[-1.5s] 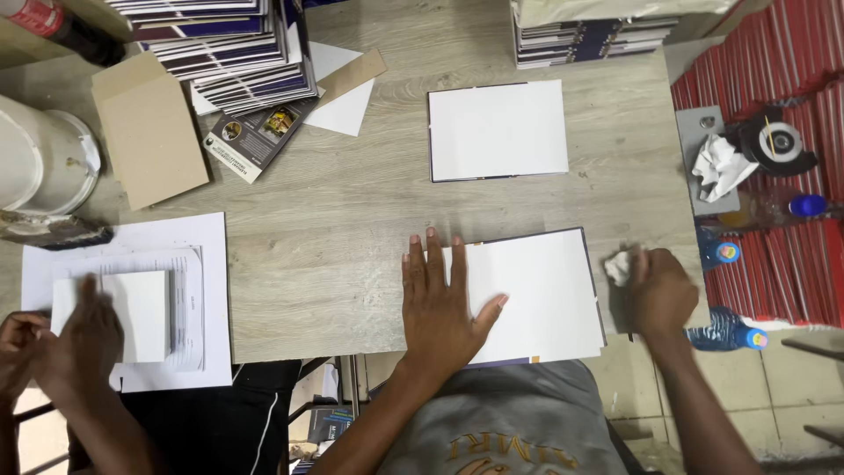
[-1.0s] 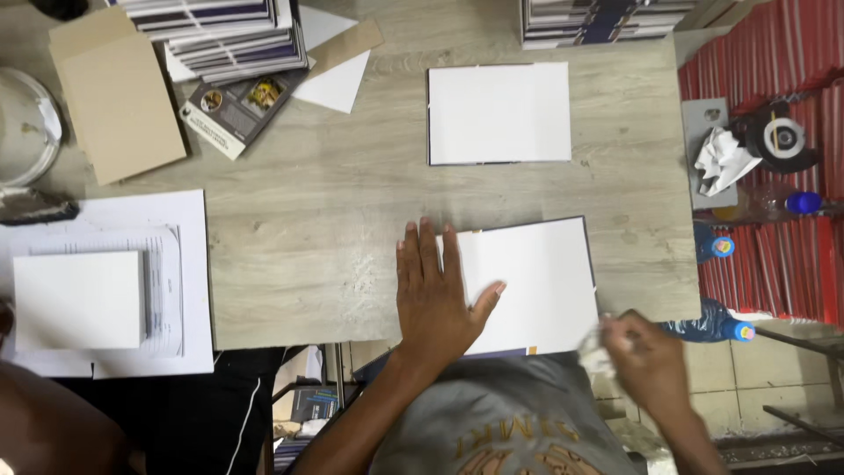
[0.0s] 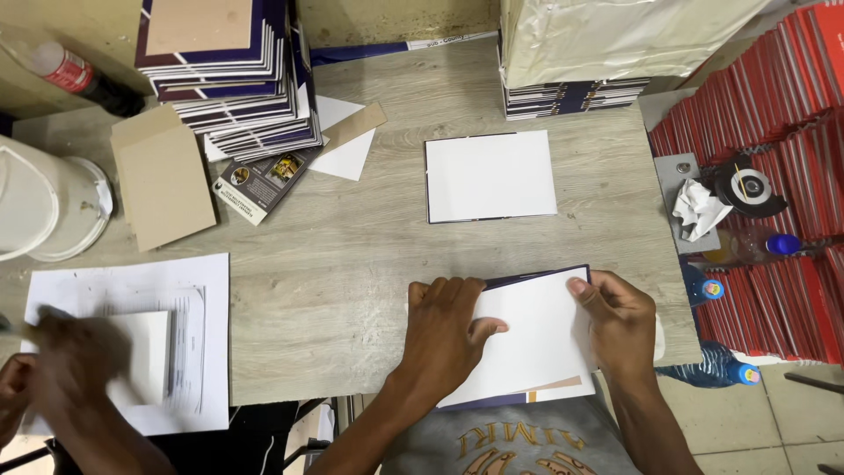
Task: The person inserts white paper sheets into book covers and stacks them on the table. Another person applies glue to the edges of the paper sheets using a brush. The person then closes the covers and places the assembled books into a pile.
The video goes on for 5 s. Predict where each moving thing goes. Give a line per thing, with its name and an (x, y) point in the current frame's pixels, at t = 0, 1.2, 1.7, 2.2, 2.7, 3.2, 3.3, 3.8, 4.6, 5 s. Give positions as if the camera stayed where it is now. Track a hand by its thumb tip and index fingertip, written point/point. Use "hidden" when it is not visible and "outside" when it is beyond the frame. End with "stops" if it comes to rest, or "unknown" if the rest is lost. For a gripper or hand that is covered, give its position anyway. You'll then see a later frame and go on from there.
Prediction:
white wiping cloth: (658, 338) (658, 338) (658, 338) (586, 315) (535, 314) (481, 441) (501, 446) (451, 321) (608, 264) (608, 264)
navy book cover with white lining: (508, 336) (511, 313) (491, 321) (494, 318) (490, 322) (489, 326) (486, 323) (491, 323) (519, 176) (499, 176)
left hand: (507, 322)/(483, 299) (489, 235)/(469, 255) (546, 311)/(519, 252) (477, 293)/(442, 251) (453, 298)/(447, 288) (440, 293)/(449, 273) (384, 290)/(406, 266) (424, 338)/(409, 314) (414, 229)/(419, 186) (443, 175)/(416, 175)
right hand: (573, 278)/(602, 317) (589, 299)/(581, 339) (578, 291)/(578, 328) (587, 319)/(593, 319) (513, 318)/(534, 336) (488, 467)/(504, 453) (502, 439)/(517, 447) (467, 320)/(478, 301) (661, 143)/(598, 171) (539, 189)/(561, 154)

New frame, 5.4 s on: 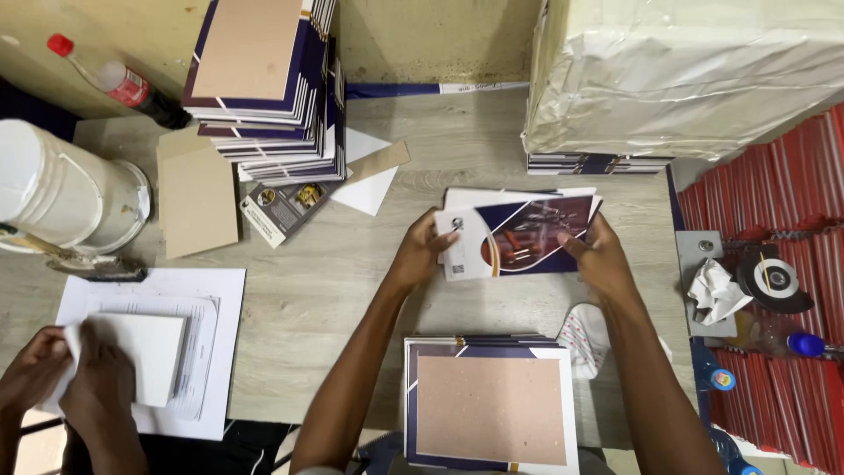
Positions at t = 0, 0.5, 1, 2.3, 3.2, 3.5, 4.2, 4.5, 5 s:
navy book cover with white lining: (517, 237) (497, 239) (500, 233) (491, 227) stops
small stack of lined book covers: (517, 231) (497, 233) (500, 233) (491, 230) stops
navy book cover with brown board: (489, 406) (489, 406) (489, 406) (489, 406) (489, 406) (489, 406) (485, 406) (482, 414) (483, 427)
white paper sheet: (139, 354) (139, 354) (139, 354) (297, 289) outside (476, 435) (476, 433) (477, 442) (481, 456)
left hand: (458, 236)/(458, 220) (446, 237)/(443, 228) (448, 220)/(435, 205) (290, 270)/(299, 266) outside (418, 369)/(417, 375) (419, 390)/(389, 349) (415, 391)/(403, 363) (400, 405)/(398, 370)
right hand: (560, 247)/(569, 216) (540, 238)/(553, 229) (534, 228)/(554, 209) (658, 276)/(663, 265) outside (569, 385)/(575, 402) (554, 385)/(575, 356) (566, 386)/(571, 366) (579, 388)/(579, 374)

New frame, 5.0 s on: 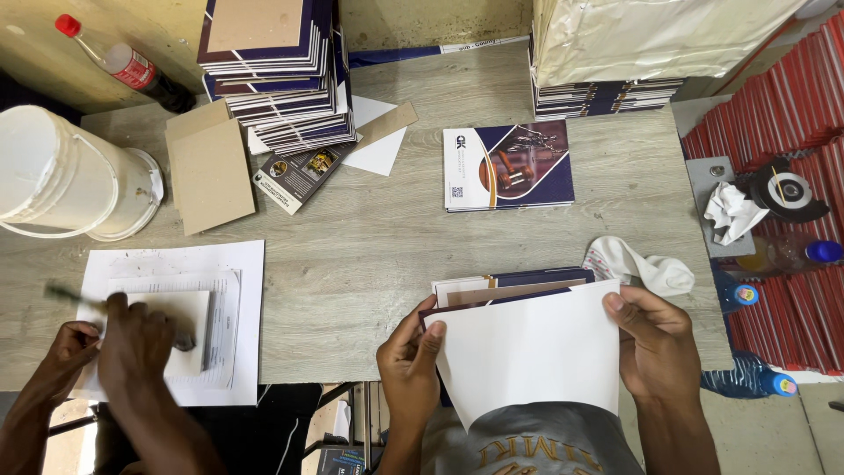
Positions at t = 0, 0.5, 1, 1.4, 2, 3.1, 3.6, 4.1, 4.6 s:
navy book cover with brown board: (520, 346) (525, 351) (531, 356) (530, 358) (529, 362) (521, 314) stops
white paper sheet: (527, 354) (530, 358) (530, 361) (530, 363) (538, 369) (522, 315) (522, 316) (521, 310) (521, 308)
left hand: (440, 325)/(433, 297) (444, 330)/(441, 309) (439, 332)/(442, 307) (433, 331)/(435, 304) (432, 335)/(441, 315) (459, 352)/(450, 321) (449, 349)/(444, 347) (449, 342)/(444, 336) (444, 335)/(451, 307)
right hand: (611, 300)/(609, 290) (622, 293)/(613, 303) (623, 296)/(619, 297) (617, 302)/(615, 299) (619, 306)/(636, 347) (611, 342)/(600, 330) (602, 351)/(598, 339) stops

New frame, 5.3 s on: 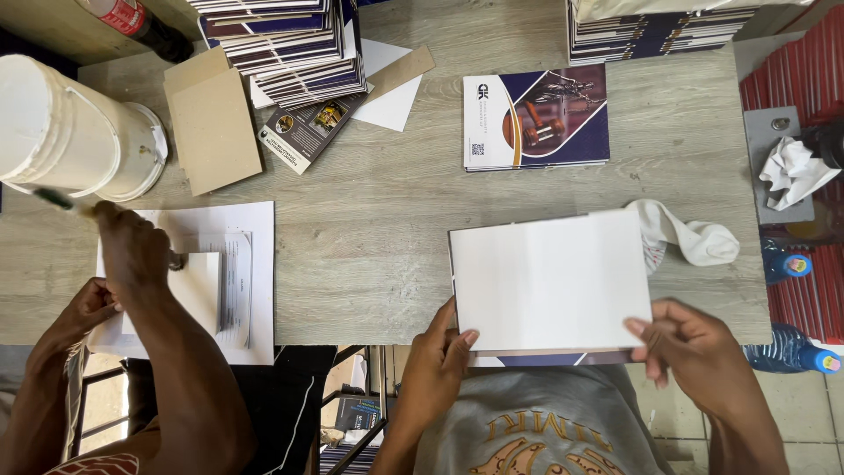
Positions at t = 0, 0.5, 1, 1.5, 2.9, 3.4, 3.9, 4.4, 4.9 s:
white wiping cloth: (681, 235) (681, 235) (679, 224) (615, 267) (660, 232) (662, 240) (664, 249) stops
small stack of lined book covers: (535, 121) (535, 121) (535, 121) (535, 121) (535, 121) (535, 121) (535, 121) (554, 98) (549, 114)
navy book cover with brown board: (549, 282) (546, 294) (545, 293) (544, 288) (543, 292) (554, 270) (538, 126) (555, 103) (550, 119)
white paper sheet: (551, 281) (546, 294) (545, 293) (544, 288) (543, 292) (554, 270) (538, 126) (555, 104) (550, 120)
left hand: (473, 332)/(471, 293) (526, 277)/(476, 220) (508, 265)/(449, 221) (495, 257)/(458, 223) (464, 247)/(475, 253) (447, 204)/(445, 247) (485, 98)/(463, 109) (487, 85)/(483, 56) (482, 128)/(467, 122)
right hand: (633, 328)/(644, 345) (616, 338)/(656, 366) (668, 229)/(699, 224) (564, 273)/(574, 280) (670, 221)/(694, 228) (656, 222)/(650, 232) (594, 111)/(608, 96) (612, 102)/(624, 83) (596, 122)/(626, 107)

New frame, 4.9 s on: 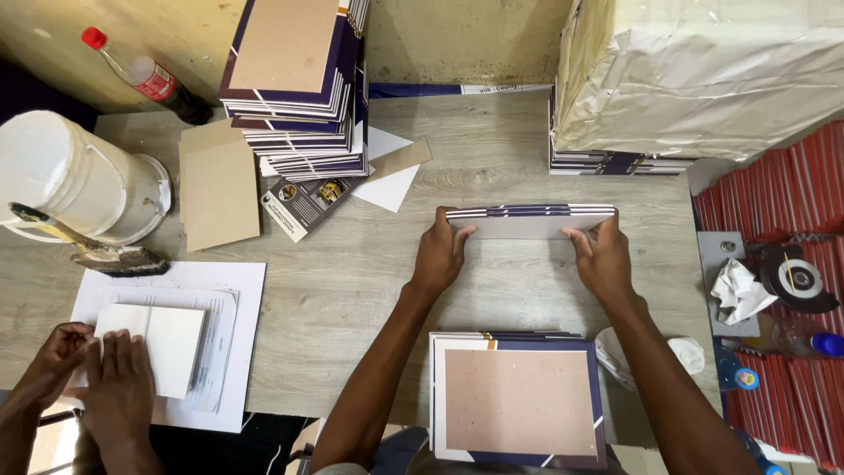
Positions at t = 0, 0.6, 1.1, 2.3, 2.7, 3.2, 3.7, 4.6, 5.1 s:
navy book cover with brown board: (517, 401) (517, 401) (517, 401) (517, 401) (517, 401) (517, 401) (517, 401) (517, 426) (520, 434)
white paper sheet: (152, 346) (152, 346) (152, 346) outside outside outside outside outside outside
left hand: (469, 227)/(456, 218) (478, 207)/(455, 197) (517, 222)/(487, 188) (330, 295)/(344, 296) (446, 417)/(450, 415) outside (442, 368)/(438, 368) (436, 385)/(428, 352) (435, 393)/(430, 364)
right hand: (572, 231)/(598, 221) (559, 224)/(583, 219) (566, 249)/(599, 264) (595, 344)/(591, 343) (481, 438)/(482, 432) outside (587, 378)/(602, 384) (605, 390)/(636, 440) (614, 393)/(617, 429)

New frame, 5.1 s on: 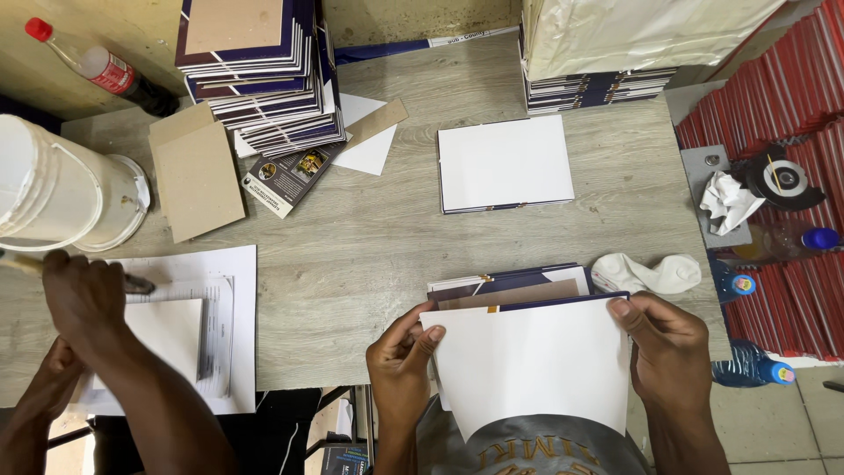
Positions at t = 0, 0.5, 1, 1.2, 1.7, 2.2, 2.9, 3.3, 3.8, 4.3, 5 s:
navy book cover with brown board: (527, 354) (533, 360) (529, 365) (529, 368) (526, 368) (488, 322) (513, 290) (516, 304) (514, 342) (510, 340) (502, 310)
white paper sheet: (530, 363) (533, 369) (530, 373) (529, 376) (529, 376) (488, 326) (512, 292) (515, 306) (511, 346) (507, 346) (502, 313)
left hand: (439, 329)/(431, 304) (437, 331)/(441, 318) (431, 333)/(438, 324) (428, 333)/(438, 332) (428, 332)/(439, 339) (388, 301)/(392, 329) (441, 342)/(442, 370) (441, 350)/(433, 371) (430, 324)/(409, 355) (427, 324)/(408, 356) (446, 297)/(419, 278)
right hand: (614, 299)/(621, 334) (617, 303)/(625, 330) (608, 311)/(630, 345) (607, 312)/(634, 348) (610, 307)/(620, 343) (580, 341)/(603, 375) (600, 322)/(617, 363) (604, 334)/(617, 378) (589, 291)/(622, 330) (583, 286)/(615, 329) (586, 345)/(592, 378)

